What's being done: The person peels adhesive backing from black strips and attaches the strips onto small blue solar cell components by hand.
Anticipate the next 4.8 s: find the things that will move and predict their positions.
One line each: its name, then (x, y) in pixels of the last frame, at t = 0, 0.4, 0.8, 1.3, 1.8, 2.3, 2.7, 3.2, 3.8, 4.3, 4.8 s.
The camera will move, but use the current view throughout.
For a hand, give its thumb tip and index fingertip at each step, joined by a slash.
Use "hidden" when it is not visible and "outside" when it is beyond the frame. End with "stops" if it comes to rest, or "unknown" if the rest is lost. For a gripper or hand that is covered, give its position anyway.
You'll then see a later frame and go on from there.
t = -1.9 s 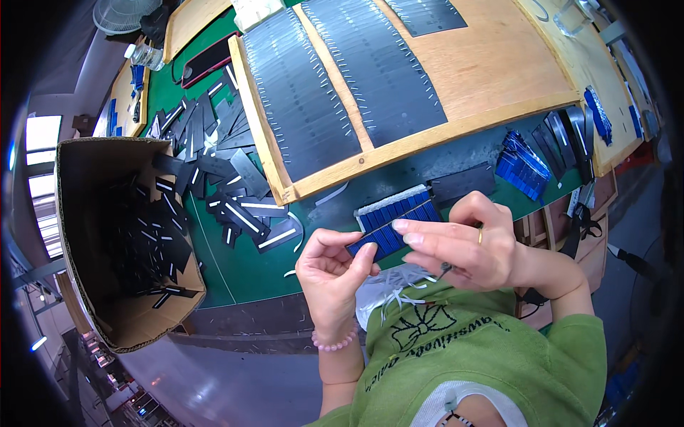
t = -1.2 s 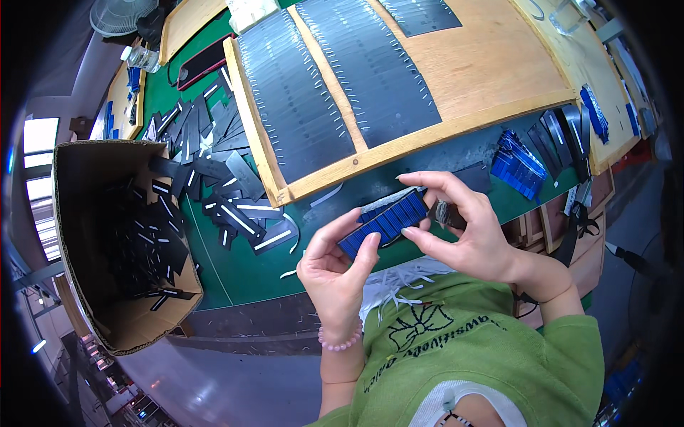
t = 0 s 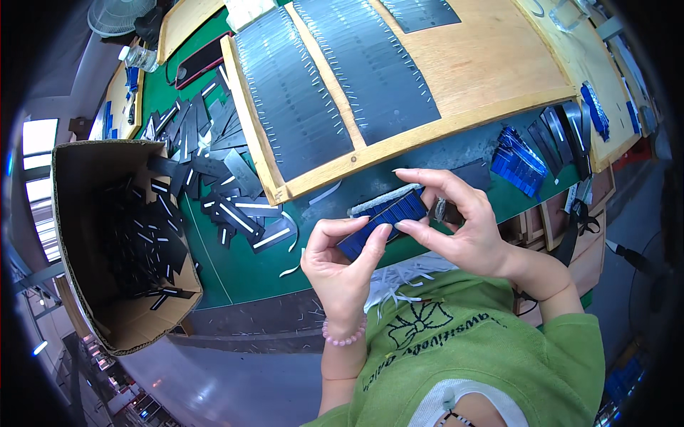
small metal snips: (444, 211) (455, 197) (464, 184) (457, 265) (461, 217) (462, 180) hidden hidden hidden hidden (449, 249)
blue solar cell with black strip: (382, 225) (390, 211) (392, 219) (425, 270) (444, 186) (448, 185) (456, 180) stops
black adhesive strip: (236, 219) (236, 219) (236, 219) (236, 219) (236, 219) (215, 234) (286, 263) (351, 252) (359, 240) (330, 222) (377, 231)
blue solar cell: hidden hidden hidden hidden hidden hidden hidden hidden (389, 211) (387, 220) (389, 246)
left hand: (384, 230)/(363, 223) (364, 243)/(356, 212) (377, 243)/(371, 215) (375, 244)/(380, 229) (250, 231)/(217, 213) (198, 238)/(203, 236) (234, 270)/(260, 255) (340, 241)/(352, 233) (318, 235)/(329, 227) (288, 236)/(287, 221) (316, 235)/(356, 228)
right hand: (408, 232)/(404, 175) (412, 253)/(393, 231) (421, 195)/(422, 180) (429, 305)/(418, 250) (454, 206)/(448, 171) (446, 198)/(460, 163) (357, 272)/(358, 254) (373, 250)/(376, 238) (407, 288)/(408, 281) (412, 232)/(413, 227) (415, 254)/(437, 227)

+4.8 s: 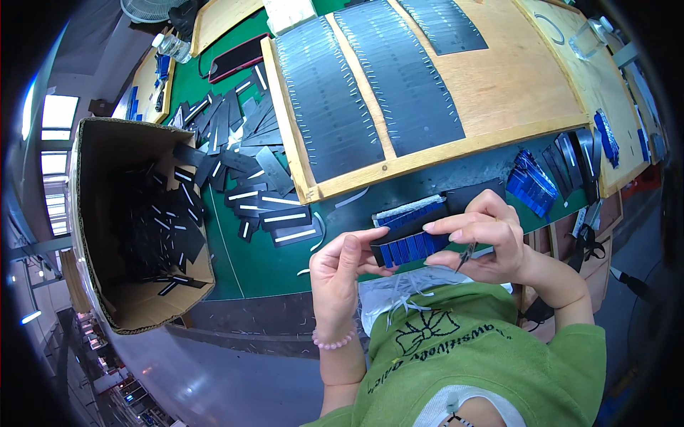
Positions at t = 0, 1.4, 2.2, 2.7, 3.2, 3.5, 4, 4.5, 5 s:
small metal snips: (466, 256) (476, 251) (481, 256) (472, 259) (449, 272) (444, 276) (443, 275) (481, 219) (465, 221)
black adhesive strip: (401, 235) (416, 233) (417, 235) (415, 235) (422, 231) (421, 229) (420, 228) (416, 215) (416, 213)
blue solar cell: (413, 249) (424, 247) (423, 251) (422, 248) (410, 251) (409, 246) (410, 242) (420, 225) (423, 220)
right hand: (433, 260)/(457, 234) (433, 262)/(457, 227) (434, 267)/(462, 231) (433, 266)/(453, 234) (424, 260)/(423, 241) (426, 257)/(421, 242) (428, 255)/(422, 242) (444, 239)/(467, 185) (432, 242)/(449, 181)

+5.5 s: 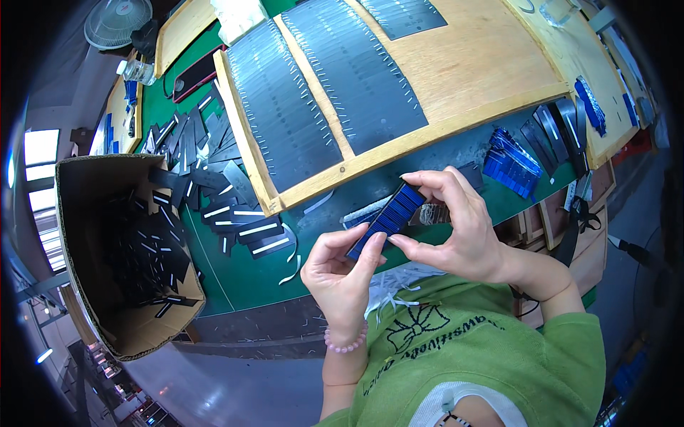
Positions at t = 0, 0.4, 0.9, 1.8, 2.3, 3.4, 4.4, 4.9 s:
small metal snips: (433, 213) (440, 215) (444, 216) (449, 216) hidden hidden hidden hidden
black adhesive strip: (379, 215) (378, 219) (376, 227) (381, 227) (383, 220) (462, 280) (444, 186) (444, 186)
black adhesive strip: hidden hidden hidden hidden (261, 231) (261, 231) (378, 259) (379, 247)
left hand: (378, 238)/(363, 226) (380, 238)/(361, 231) (382, 237)/(358, 239) (393, 236)/(368, 234) (367, 254)/(359, 223) (382, 255)/(385, 239) (364, 243)/(380, 245) (357, 243)/(361, 239)
right hand: (400, 239)/(411, 177) (408, 232)/(410, 183) (412, 232)/(413, 191) (412, 232)/(422, 178) (414, 273)/(405, 246) (452, 320)/(448, 267) (409, 261)/(393, 255) (403, 263)/(393, 256)

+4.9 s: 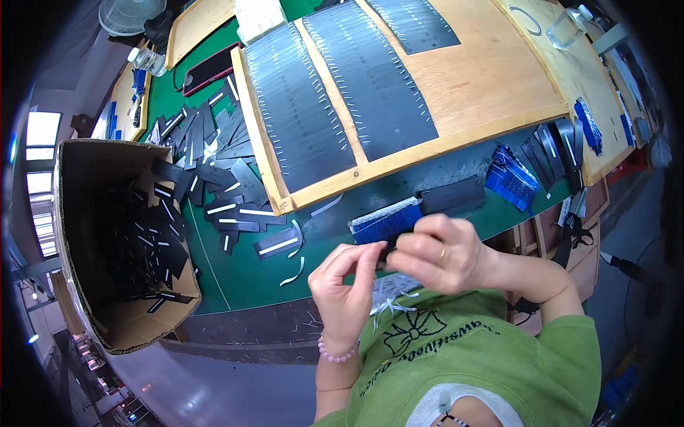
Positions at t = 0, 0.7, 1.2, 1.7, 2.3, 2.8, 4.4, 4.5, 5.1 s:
small metal snips: hidden hidden (446, 255) (442, 265) (437, 276) (457, 222) hidden hidden hidden
black adhesive strip: (387, 251) (344, 228) (387, 237) (388, 240) (394, 233) (386, 222) (456, 194) stops
blue solar cell: (387, 226) (382, 261) (395, 253) (396, 255) (398, 244) (393, 231) hidden hidden hidden
black adhesive strip: hidden hidden hidden hidden hidden hidden (375, 263) (381, 257) (334, 227)
left hand: (366, 245)/(370, 242) (307, 247)/(307, 232) (351, 247)/(362, 238) (359, 251)/(362, 241) (365, 254)/(360, 242) (366, 258)/(353, 242) (368, 251)/(373, 235) (358, 246)/(373, 235) (293, 237)/(297, 220)
right hand: (409, 267)/(400, 260) (420, 257)/(420, 258) (415, 261)/(426, 230) unknown

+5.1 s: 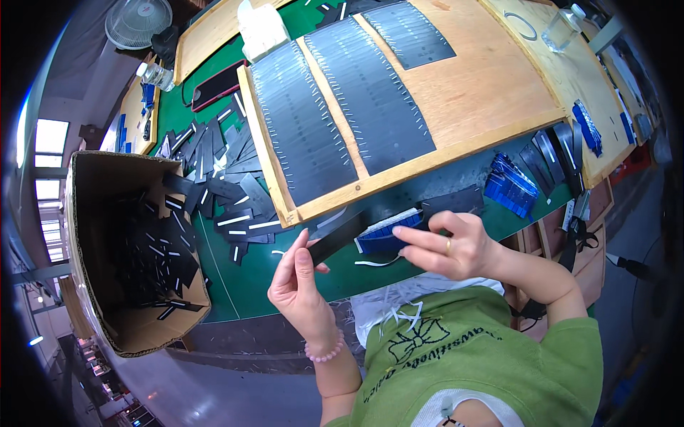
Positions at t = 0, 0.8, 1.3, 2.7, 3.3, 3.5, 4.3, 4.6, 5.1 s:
small metal snips: hidden (438, 260) (444, 262) (450, 225) hidden hidden hidden hidden hidden
black adhesive strip: (338, 239) (383, 247) (389, 250) (380, 233) (447, 314) (446, 214) (451, 204) stops
blue solar cell: (389, 238) (389, 261) (396, 264) (387, 241) hidden hidden hidden hidden hidden
black adhesive strip: hidden hidden hidden hidden (264, 224) (260, 231) (371, 265) (356, 245) (345, 229)
left hand: (299, 248)/(302, 232) (338, 253)/(366, 242) (361, 256)/(369, 247) (366, 264)/(357, 247) (390, 275)/(390, 259) (280, 236)/(270, 225) (342, 260)/(355, 250) (315, 245)/(326, 234) (311, 248)/(311, 234)
right hand: (419, 251)/(412, 250) (415, 266)/(426, 243) (410, 277)/(429, 243) (414, 244)/(430, 204) (442, 326)/(433, 297) (459, 239)/(457, 207) (397, 266)/(392, 258) (409, 285)/(402, 280) (420, 261)/(420, 268)

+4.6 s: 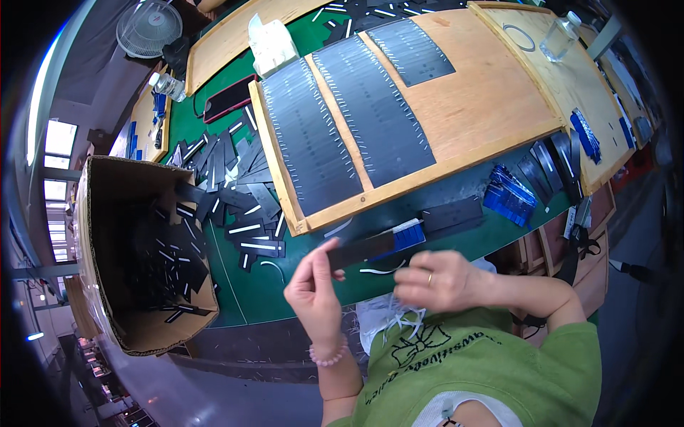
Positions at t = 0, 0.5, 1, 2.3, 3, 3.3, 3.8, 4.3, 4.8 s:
small metal snips: hidden hidden (442, 264) (449, 264) (435, 283) (432, 262) (466, 246) hidden hidden
black adhesive strip: (360, 251) (350, 236) (385, 248) (393, 254) (397, 242) (382, 242) (399, 258) (444, 221) (439, 218)
blue solar cell: (404, 239) (392, 244) (395, 263) (398, 267) (399, 253) (388, 250) hidden hidden hidden
black adhesive strip: hidden hidden hidden hidden (262, 247) (262, 247) (262, 247) (262, 247) (255, 274)
left hand: (322, 251)/(332, 241) (319, 254)/(318, 241) (337, 254)/(363, 251) (364, 260)/(370, 255) (372, 267)/(366, 257) (372, 270)/(358, 255) (374, 260)/(352, 255) (265, 263)/(255, 238) (250, 272)/(243, 265)
right hand: (412, 291)/(405, 286) (421, 268)/(421, 273) (417, 267)/(430, 244) (416, 275)/(434, 246) (428, 266)/(420, 268) (429, 257)/(424, 245) (425, 263)/(426, 245) (463, 236)/(457, 209) (443, 233)/(447, 213)

